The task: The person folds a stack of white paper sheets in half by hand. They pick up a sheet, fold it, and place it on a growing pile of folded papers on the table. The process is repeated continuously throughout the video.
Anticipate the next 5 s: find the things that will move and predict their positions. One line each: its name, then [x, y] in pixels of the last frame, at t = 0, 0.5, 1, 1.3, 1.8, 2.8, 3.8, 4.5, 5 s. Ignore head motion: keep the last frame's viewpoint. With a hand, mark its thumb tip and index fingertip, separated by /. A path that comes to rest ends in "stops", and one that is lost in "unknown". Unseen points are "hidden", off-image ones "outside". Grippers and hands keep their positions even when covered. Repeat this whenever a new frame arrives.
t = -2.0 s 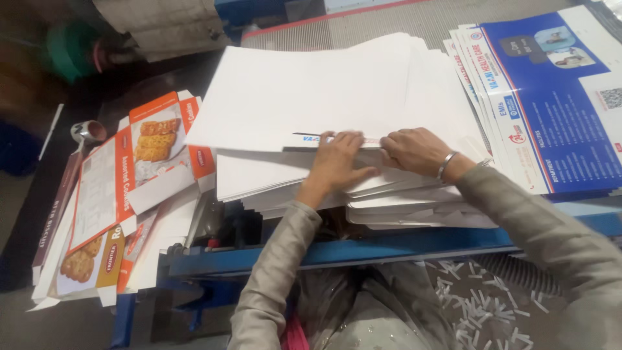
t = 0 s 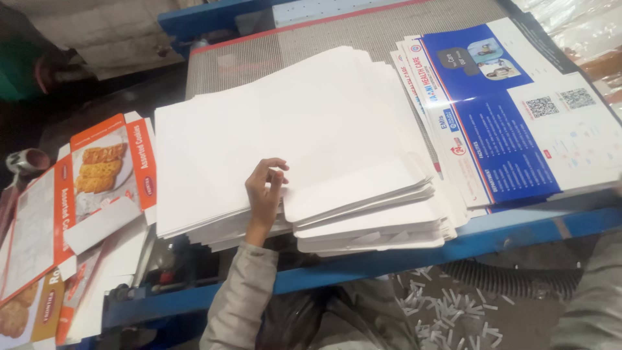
white folder sheet with blue printed side: [287, 146] [287, 146] [287, 146] [287, 146] [275, 129] [246, 143] [247, 140] [230, 144] [239, 144]
left hand: [281, 170]/[285, 165] [287, 170]/[288, 171] [294, 171]/[292, 175] [335, 192]/[311, 148] [316, 200]/[304, 177] [351, 179]/[352, 176] [353, 180]/[357, 171] [331, 167]/[327, 167] [343, 175]/[337, 174]

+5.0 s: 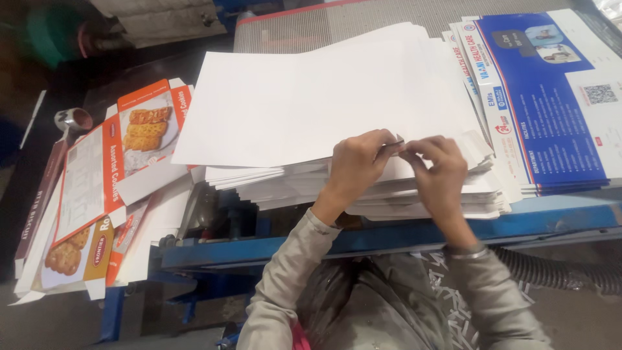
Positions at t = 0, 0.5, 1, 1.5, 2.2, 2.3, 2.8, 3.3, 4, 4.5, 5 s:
white folder sheet with blue printed side: [306, 107] [310, 108] [302, 100] [299, 98] [308, 100] [310, 89] [311, 100] [351, 86] [564, 97] [553, 101] [553, 101]
white folder sheet with blue printed side: hidden hidden hidden hidden hidden hidden hidden hidden [341, 109] [337, 111] [351, 117]
left hand: [403, 145]/[396, 144] [356, 132]/[344, 110] [354, 148]/[349, 113] [349, 138]/[349, 115] [368, 151]/[350, 119] [389, 164]/[375, 128] [399, 146]/[386, 149] [299, 122]/[294, 104] [304, 183]/[316, 200] [332, 169]/[335, 196] [316, 184]/[320, 205]
right hand: [403, 153]/[407, 145] [421, 132]/[425, 131] [336, 151]/[333, 130] [360, 121]/[357, 87] [395, 146]/[397, 126] [396, 143]/[401, 134] [405, 146]/[401, 141] [459, 132]/[442, 126] outside/[617, 131] [438, 134]/[461, 141] [491, 173]/[502, 176]

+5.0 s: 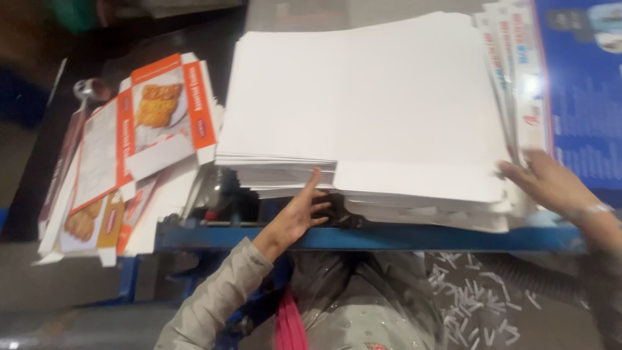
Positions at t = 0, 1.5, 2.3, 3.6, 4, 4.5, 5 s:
white folder sheet with blue printed side: [355, 102] [340, 96] [335, 92] [329, 85] [333, 89] [329, 88] [328, 86]
stack of white sheets: [360, 119] [341, 113] [335, 106] stops
left hand: [314, 173]/[320, 192] [360, 181]/[343, 141] [425, 166]/[417, 157] [416, 163]/[412, 156] [412, 163]/[414, 155] [415, 159]/[411, 156] [406, 160]/[410, 157]
right hand: [504, 169]/[516, 171] [415, 207]/[414, 176] [436, 155]/[434, 148] [421, 161]/[419, 154] [412, 162]/[421, 164] [422, 164]/[423, 156] [414, 156]/[418, 160]

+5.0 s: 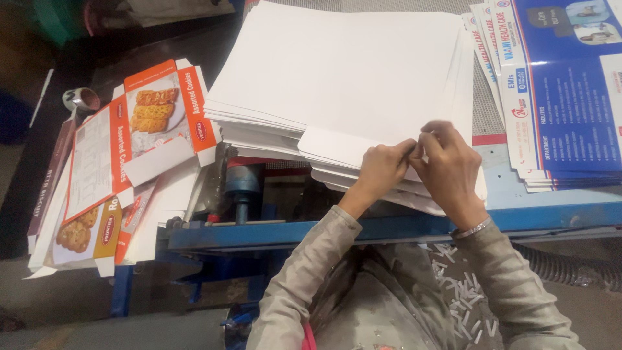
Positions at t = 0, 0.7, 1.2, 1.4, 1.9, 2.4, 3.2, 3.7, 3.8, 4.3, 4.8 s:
white folder sheet with blue printed side: [335, 80] [327, 73] [330, 70] [330, 65] [330, 67] [331, 63] [334, 66] [338, 55] [343, 55] [342, 62] [333, 60]
left hand: [410, 152]/[414, 149] [418, 141]/[413, 138] [432, 131]/[424, 127] [384, 133]/[374, 110] [368, 112]/[355, 83] [365, 135]/[367, 95] [360, 115]/[367, 98] [407, 135]/[398, 102] [408, 121]/[405, 113] [346, 115]/[355, 111] [425, 126]/[425, 114]
right hand: [419, 146]/[424, 148] [497, 177]/[499, 169] [432, 134]/[434, 127] [442, 131]/[443, 125] [447, 117]/[450, 121] [346, 134]/[341, 95] [385, 92]/[393, 54] [412, 123]/[418, 116] [416, 123]/[425, 124] [426, 127]/[420, 121] [423, 119]/[433, 108]

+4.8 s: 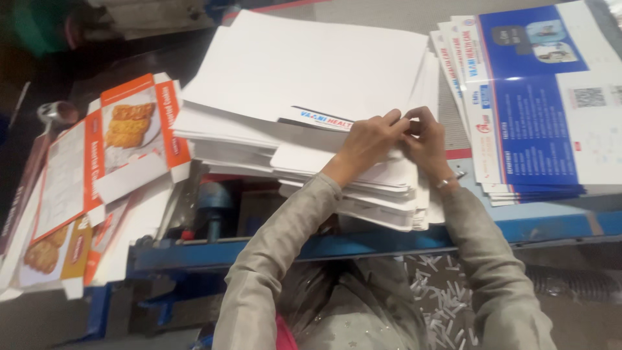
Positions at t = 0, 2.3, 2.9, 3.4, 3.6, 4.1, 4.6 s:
white folder sheet with blue printed side: [306, 73] [571, 99] [567, 119] [567, 102] stops
pile of blue printed folders: [541, 107] [560, 110] [560, 125] [561, 108] stops
left hand: [397, 136]/[396, 125] [346, 157]/[335, 144] [344, 155]/[337, 148] [352, 157]/[339, 140] [360, 163]/[340, 129] [368, 176]/[348, 145] [380, 154]/[378, 151]
right hand: [397, 129]/[406, 119] outside [610, 94]/outside [543, 104]/[554, 85] [425, 173]/[423, 137] [394, 161]/[398, 160] [384, 153]/[383, 147]

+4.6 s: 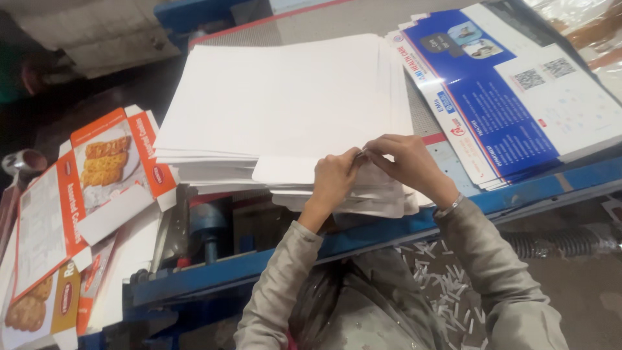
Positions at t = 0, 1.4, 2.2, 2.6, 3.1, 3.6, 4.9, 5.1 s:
left hand: [364, 157]/[361, 155] [361, 162]/[361, 154] [370, 143]/[364, 138] [351, 149]/[346, 140] [302, 137]/[289, 116] [328, 152]/[327, 126] [345, 156]/[327, 124] [362, 136]/[355, 129]
right hand: [369, 155]/[367, 150] [362, 158]/[364, 151] [397, 150]/[394, 137] [381, 136]/[380, 131] [382, 126]/[385, 128] [327, 149]/[319, 118] [368, 143]/[366, 126] [369, 132]/[369, 127]

